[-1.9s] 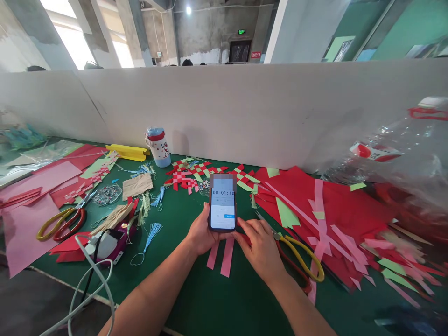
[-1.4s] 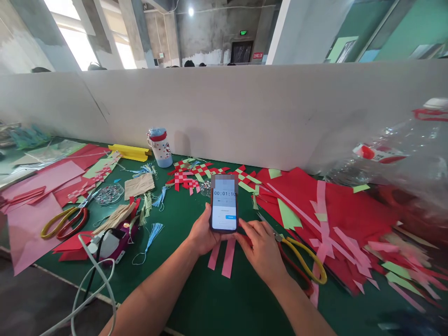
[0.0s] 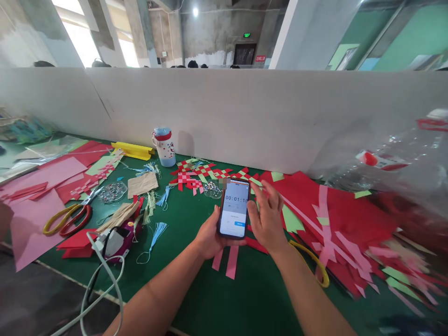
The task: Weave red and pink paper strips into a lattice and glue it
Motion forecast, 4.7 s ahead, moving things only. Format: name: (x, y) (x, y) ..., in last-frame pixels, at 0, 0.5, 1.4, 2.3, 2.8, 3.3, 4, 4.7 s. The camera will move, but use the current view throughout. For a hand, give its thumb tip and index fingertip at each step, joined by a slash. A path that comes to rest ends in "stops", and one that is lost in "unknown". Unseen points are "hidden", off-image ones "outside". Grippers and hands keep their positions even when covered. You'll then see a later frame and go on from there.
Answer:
right hand: (251, 203)/(251, 182) (239, 235)/(237, 240) (251, 218)/(261, 196) (251, 219)/(259, 197) (251, 225)/(252, 205) (250, 234)/(267, 259) (255, 231)/(270, 256) (251, 230)/(266, 254)

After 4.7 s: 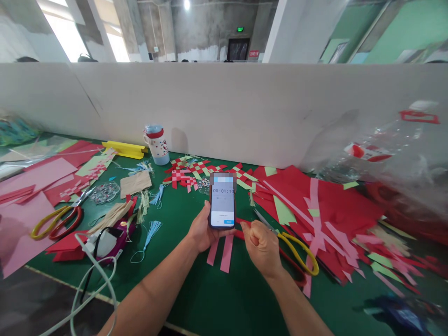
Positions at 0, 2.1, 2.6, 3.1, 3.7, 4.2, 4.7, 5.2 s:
black smartphone: (223, 201) hidden hidden (219, 201) (221, 202) (226, 202) (232, 146) (229, 151)
right hand: (244, 224)/(258, 247) (245, 243)/(248, 240) (365, 259)/(338, 220) unknown

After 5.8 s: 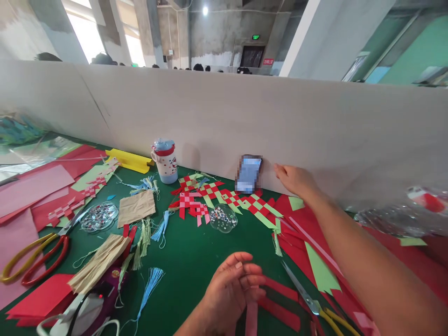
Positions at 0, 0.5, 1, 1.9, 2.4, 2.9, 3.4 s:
left hand: (243, 264)/(248, 259) (246, 279)/(246, 267) (232, 269)/(228, 255) outside/(258, 299) outside/(262, 308) (232, 269)/(234, 253) (230, 266)/(233, 252)

